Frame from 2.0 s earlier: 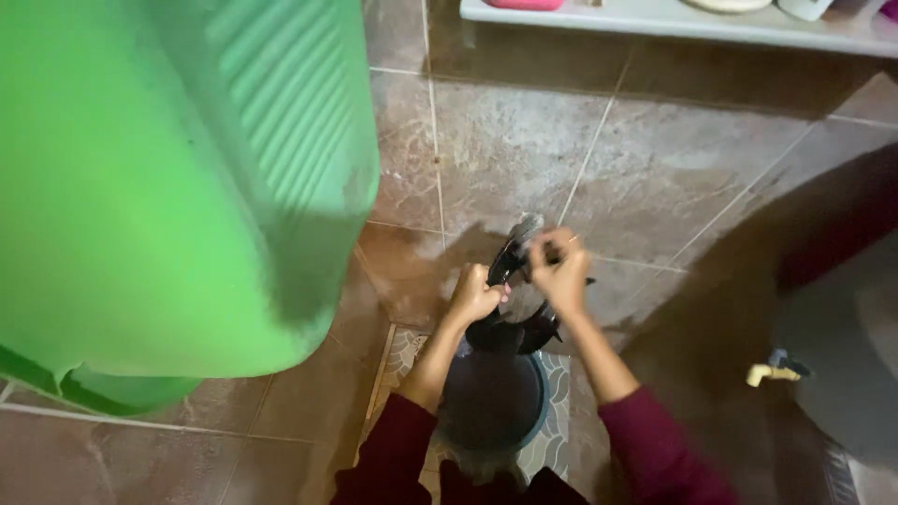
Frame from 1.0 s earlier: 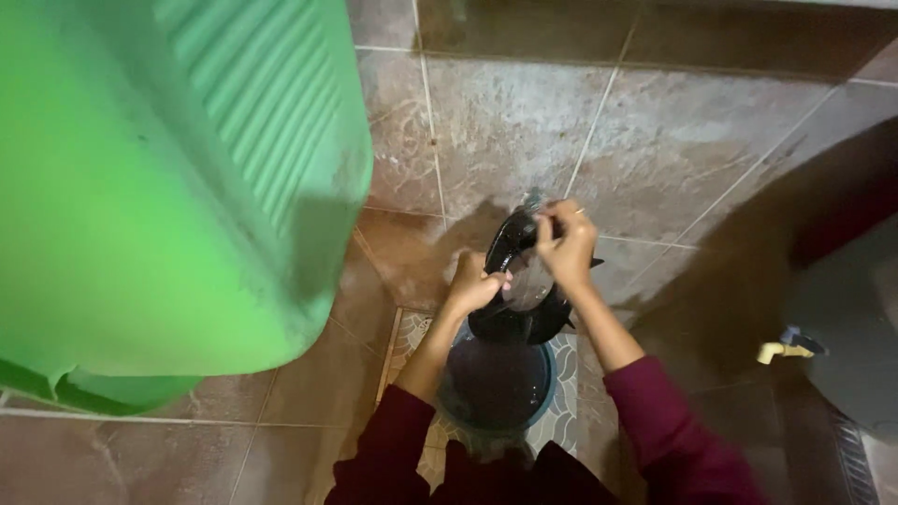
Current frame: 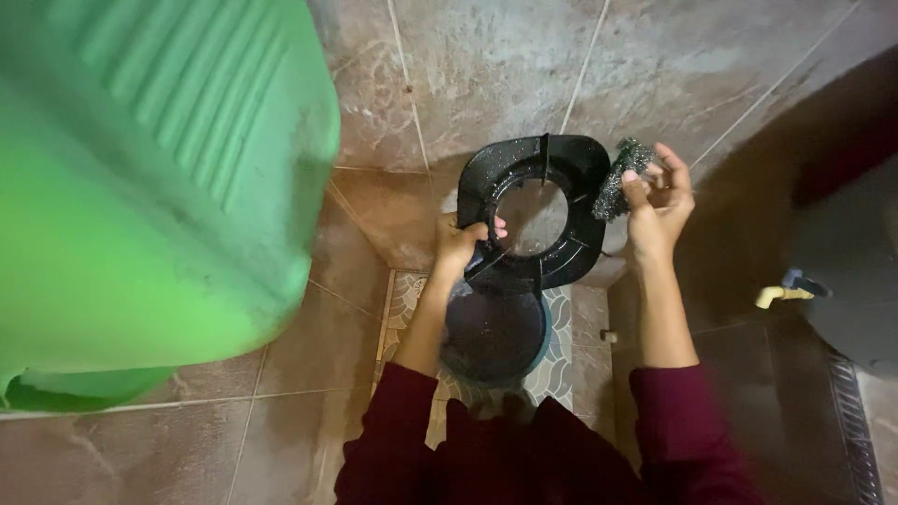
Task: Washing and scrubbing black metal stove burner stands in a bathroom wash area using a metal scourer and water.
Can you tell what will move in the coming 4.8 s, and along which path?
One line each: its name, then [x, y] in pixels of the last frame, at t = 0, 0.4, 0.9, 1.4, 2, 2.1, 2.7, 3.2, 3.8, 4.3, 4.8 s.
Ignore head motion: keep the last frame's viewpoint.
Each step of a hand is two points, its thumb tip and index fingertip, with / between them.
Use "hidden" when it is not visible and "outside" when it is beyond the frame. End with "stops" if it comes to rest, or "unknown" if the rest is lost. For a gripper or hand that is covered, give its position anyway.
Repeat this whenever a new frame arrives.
black metal stove burner stand: [533, 215] [538, 214] [544, 220] [556, 222] [557, 208] [557, 206] [549, 208] [557, 216] [536, 220] [530, 219] [548, 214]
steel wool scourer: [622, 178] [613, 182] [588, 181] [543, 184] [547, 173] [545, 170] [535, 173] [529, 196] [585, 142] [585, 141] [598, 131]
left hand: [486, 228]/[495, 220] [489, 228]/[499, 219] [501, 231]/[511, 223] [506, 237]/[516, 230] [504, 225]/[515, 217] [507, 226]/[518, 220] [507, 225]/[513, 217] [508, 234]/[515, 222] [494, 248]/[500, 234] [482, 253]/[490, 238] [475, 249]/[484, 238]
right hand: [626, 174]/[656, 146] [619, 185]/[634, 144] [593, 193]/[609, 163] [542, 208]/[542, 188] [544, 202]/[533, 176] [547, 198]/[540, 172] [544, 203]/[532, 176] [555, 208]/[531, 198] [582, 156]/[591, 136] [574, 153]/[583, 134] [577, 149]/[583, 141]

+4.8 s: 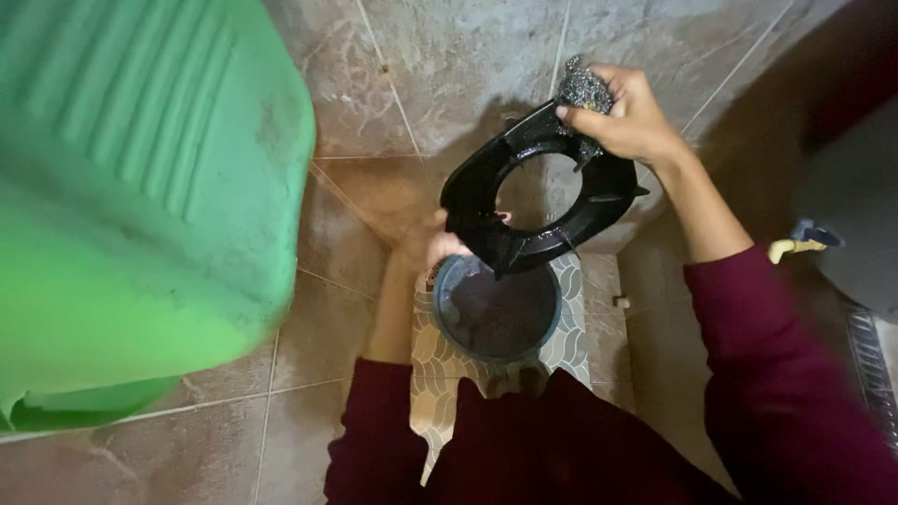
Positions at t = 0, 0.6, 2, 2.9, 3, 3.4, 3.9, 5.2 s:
steel wool scourer: [584, 93] [559, 99] [512, 144] [532, 128] [528, 125] [520, 130] [514, 150] [490, 129]
left hand: [467, 229]/[476, 218] [511, 194]/[511, 184] [503, 216]/[495, 222] [505, 221]/[488, 242] [504, 220]/[488, 241] [500, 216]/[478, 237] [495, 206]/[485, 214] [485, 216]/[463, 239]
right hand: [563, 114]/[570, 104] [547, 126]/[555, 92] [515, 168]/[510, 157] [532, 143]/[539, 136] [530, 134]/[538, 130] [518, 138]/[525, 138] [513, 152]/[515, 152] [495, 148]/[492, 136]

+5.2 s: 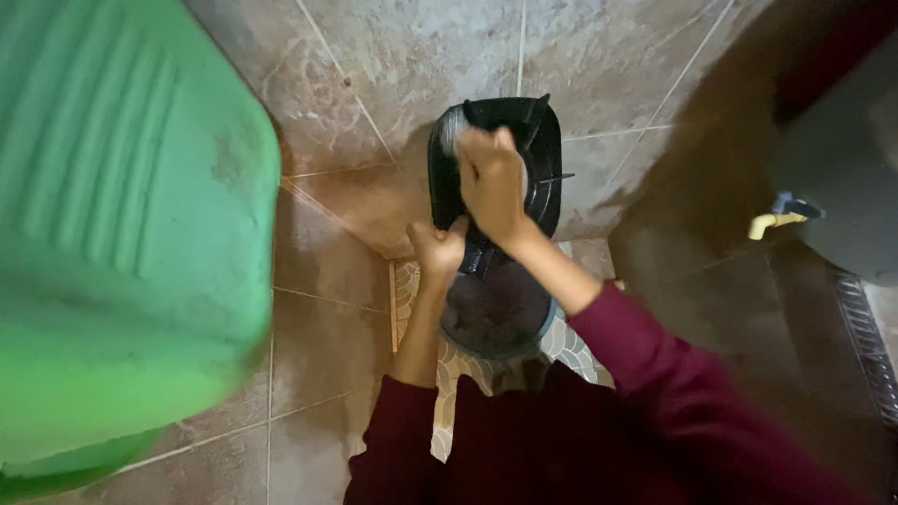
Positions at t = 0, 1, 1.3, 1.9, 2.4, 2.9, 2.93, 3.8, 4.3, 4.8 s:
black metal stove burner stand: [495, 182] [475, 176] [489, 188] [519, 171] [528, 182] [533, 176] [533, 173] [520, 188] [518, 185] [502, 197]
steel wool scourer: [453, 132] [434, 160] [522, 116] [603, 88] [589, 79] [534, 106] [514, 114] [495, 140] [467, 155] [467, 154]
left hand: [462, 218]/[443, 244] [445, 210]/[436, 229] [452, 221]/[440, 235] [473, 215]/[478, 203] [474, 186]/[479, 181] [483, 189]/[480, 182] [484, 188]/[482, 182] [478, 202]/[473, 195] [473, 201]/[469, 194] [467, 198]/[462, 197]
right hand: [460, 150]/[456, 139] [451, 164]/[438, 148] [527, 103]/[530, 95] [577, 93]/[603, 71] [561, 94]/[589, 61] [521, 118]/[543, 91] [504, 133]/[524, 106] [493, 152]/[494, 151] [484, 169]/[479, 159] [485, 167]/[473, 157]

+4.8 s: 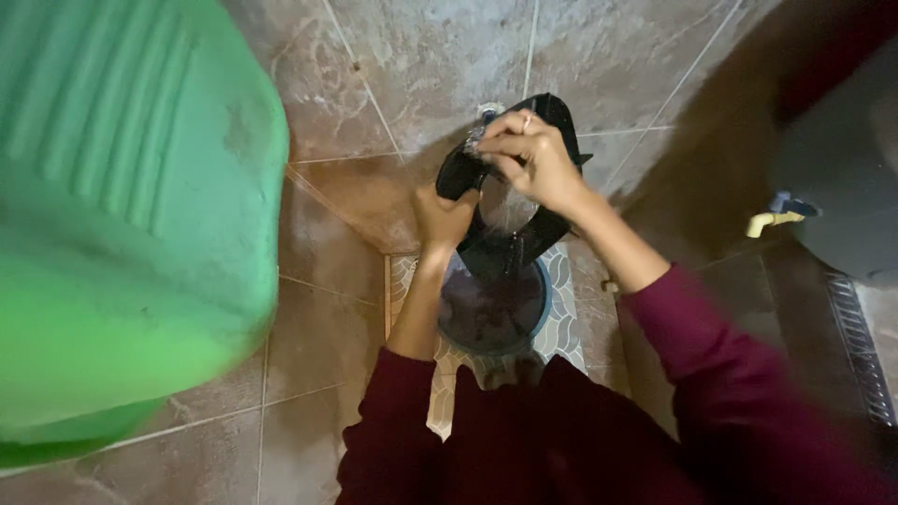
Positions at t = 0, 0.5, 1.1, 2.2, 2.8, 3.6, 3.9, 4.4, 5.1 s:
black metal stove burner stand: [509, 187] [510, 189] [515, 181] [507, 185] [492, 189] [516, 185] [510, 171] [510, 178] [548, 187]
steel wool scourer: [478, 140] [507, 121] [483, 138] [495, 115] [550, 122] [515, 116] [512, 110] [580, 90] [518, 104]
left hand: [474, 186]/[470, 185] [476, 189]/[473, 182] [476, 184]/[469, 196] [471, 185]/[460, 201] [467, 200]/[452, 222] [477, 195]/[468, 193] [474, 190]/[469, 192] [458, 205]/[448, 196] [475, 194]/[497, 187]
right hand: [495, 154]/[484, 143] [517, 128]/[513, 116] [497, 142]/[493, 129] [499, 128]/[491, 125] [550, 105]/[549, 89] [509, 122]/[508, 107] [511, 116]/[513, 106] [583, 77]/[588, 64] [523, 109]/[518, 84]

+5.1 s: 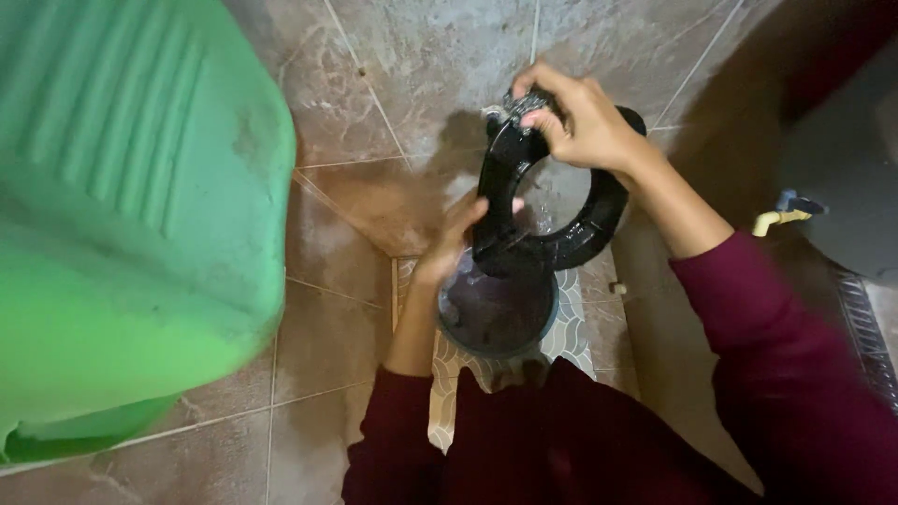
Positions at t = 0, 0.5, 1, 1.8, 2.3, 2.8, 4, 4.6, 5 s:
black metal stove burner stand: [553, 191] [536, 188] [545, 193] [534, 189] [533, 186] [538, 182] [524, 183] [512, 178] [507, 186]
steel wool scourer: [522, 109] [545, 85] [530, 119] [518, 129] [493, 151] [504, 142] [481, 148] [492, 139] [600, 117]
left hand: [481, 198]/[503, 191] [491, 170]/[507, 193] [483, 173]/[507, 191] [485, 176]/[504, 202] [482, 171]/[482, 179] [486, 168]/[494, 193] [469, 176]/[469, 212] [463, 175]/[465, 212] [443, 185]/[470, 204]
right hand: [528, 114]/[522, 90] [539, 108]/[543, 90] [527, 125]/[523, 117] [518, 136]/[518, 126] [508, 147]/[508, 137] [511, 145]/[512, 133] [497, 147]/[494, 139] [499, 156]/[490, 141] [591, 100]/[595, 90]

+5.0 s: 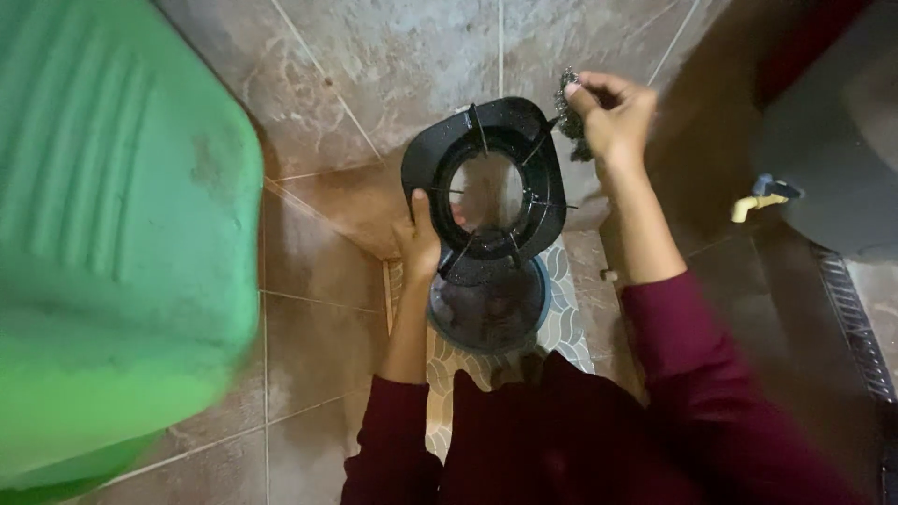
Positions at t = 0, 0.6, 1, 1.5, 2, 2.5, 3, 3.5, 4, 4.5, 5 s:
black metal stove burner stand: [484, 188] [494, 188] [499, 170] [507, 176] [503, 193] [497, 183] [494, 183] [490, 190] [489, 185] [477, 193] [472, 171]
steel wool scourer: [572, 112] [547, 107] [586, 114] [547, 97] [539, 125] [537, 107] [536, 116] [498, 160] [483, 155] [489, 190] [481, 207]
left hand: [419, 191]/[449, 207] [425, 192]/[458, 203] [408, 180]/[455, 184] [472, 180]/[488, 197] [483, 196]/[480, 226] [483, 193]/[479, 198] [486, 191]/[471, 199] [469, 169]/[475, 207] [458, 147]/[471, 192] [430, 159]/[456, 183] [423, 158]/[456, 186]
right hand: [562, 95]/[566, 85] [541, 100]/[544, 92] [589, 90]/[594, 83] [540, 87]/[549, 73] [539, 125]/[541, 111] [543, 121]/[527, 112] [541, 131]/[528, 115] [505, 170]/[501, 156] [492, 177]/[479, 161] [500, 194]/[490, 189] [510, 219]/[478, 201]

